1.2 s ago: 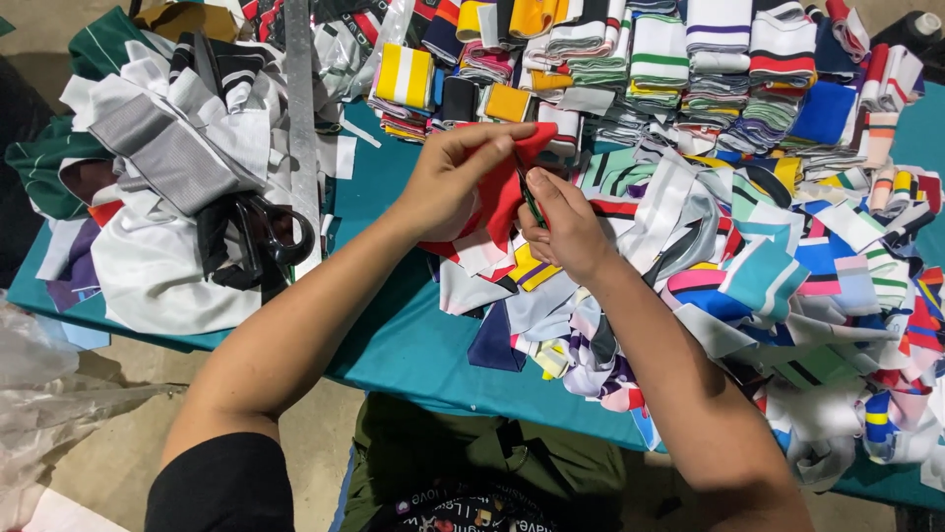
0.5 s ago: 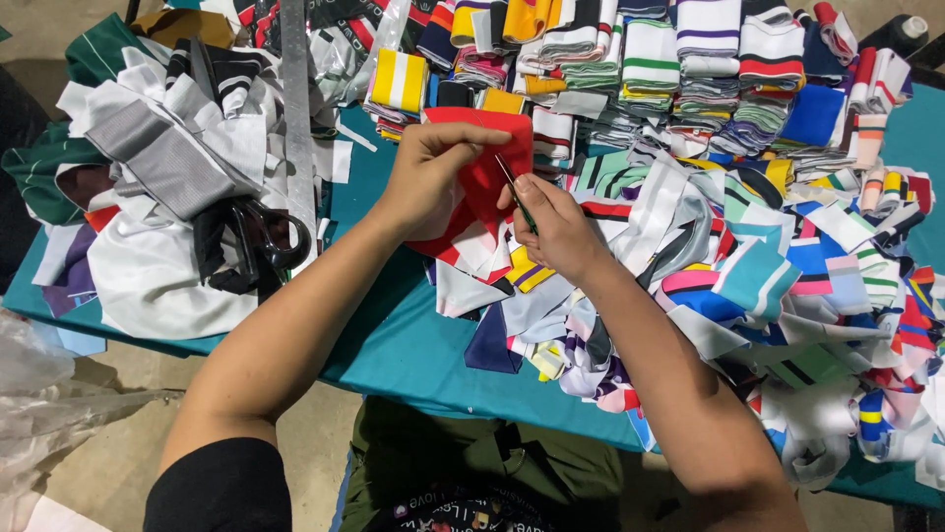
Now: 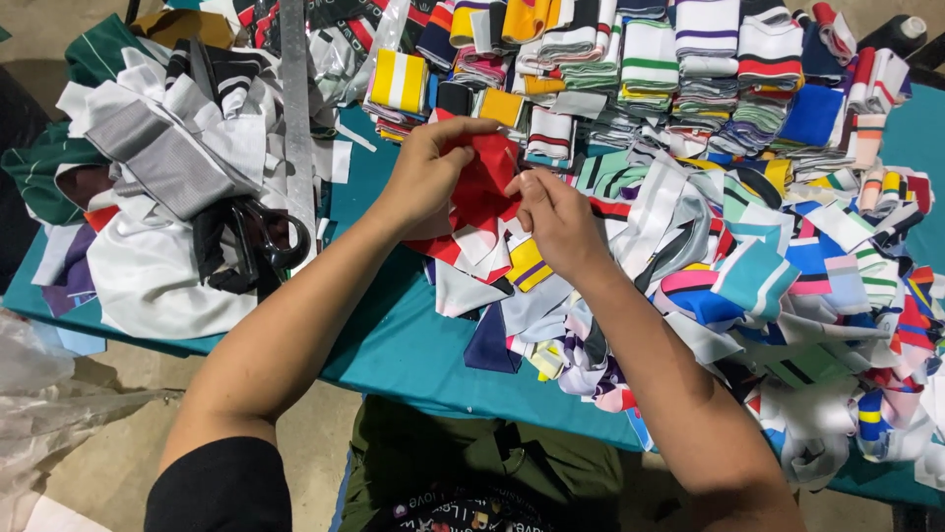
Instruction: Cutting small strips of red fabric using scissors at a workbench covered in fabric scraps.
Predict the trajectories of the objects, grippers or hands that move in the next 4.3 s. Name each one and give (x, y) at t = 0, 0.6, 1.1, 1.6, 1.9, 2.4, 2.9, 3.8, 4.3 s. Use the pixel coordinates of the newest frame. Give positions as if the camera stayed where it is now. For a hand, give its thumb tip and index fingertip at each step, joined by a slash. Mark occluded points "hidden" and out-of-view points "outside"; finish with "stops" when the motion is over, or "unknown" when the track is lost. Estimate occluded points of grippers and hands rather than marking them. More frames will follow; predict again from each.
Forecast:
red and white fabric piece: (478, 186) (485, 214) (490, 209) (490, 213) (491, 212) (489, 195) (481, 194) (495, 195) (488, 224)
small thread snips: (523, 180) (527, 154) (531, 130) (537, 176) (569, 138) (538, 163) (590, 144) (578, 150) (590, 160)
left hand: (464, 150)/(502, 126) (495, 201)/(517, 200) (495, 200)/(512, 211) (497, 201)/(511, 206) (490, 192)/(519, 207) (473, 153)/(517, 128) (467, 145)/(492, 152) (498, 193)/(544, 192) (498, 201)/(533, 216)
right hand: (533, 175)/(508, 195) (552, 209)/(573, 234) (526, 146)/(528, 142) (537, 184)/(554, 196) (544, 145)/(552, 131) (546, 165)/(520, 179) (604, 142)/(565, 159) (581, 156)/(545, 169) (612, 142)/(567, 153)

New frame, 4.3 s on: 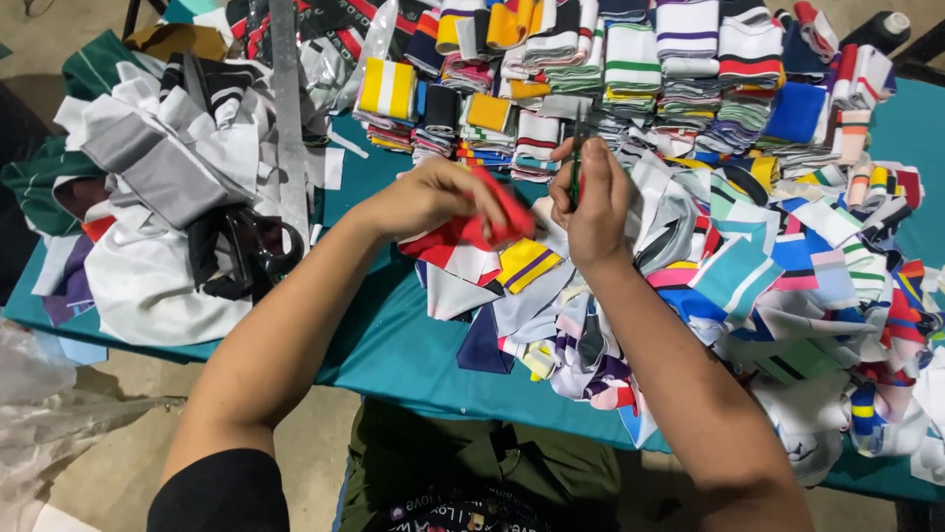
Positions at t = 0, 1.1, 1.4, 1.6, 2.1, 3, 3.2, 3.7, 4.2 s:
red and white fabric piece: (475, 229) (469, 222) (471, 188) (470, 194) (473, 190) (465, 196) (465, 199) (464, 203) (467, 209)
small thread snips: (576, 163) (526, 184) (511, 200) (497, 211) (494, 225) (498, 222) stops
left hand: (486, 206)/(520, 220) (464, 186)/(501, 188) (458, 157)/(495, 140) (459, 156)/(503, 146) (470, 155)/(499, 134) (459, 147)/(493, 141) (457, 146)/(492, 129) (489, 171)/(498, 122) (489, 167)/(504, 132)
right hand: (596, 144)/(553, 157) (537, 172)/(499, 177) (519, 184)/(488, 194) (499, 202)/(476, 206) (495, 213)/(476, 213) (504, 202)/(474, 200) stops

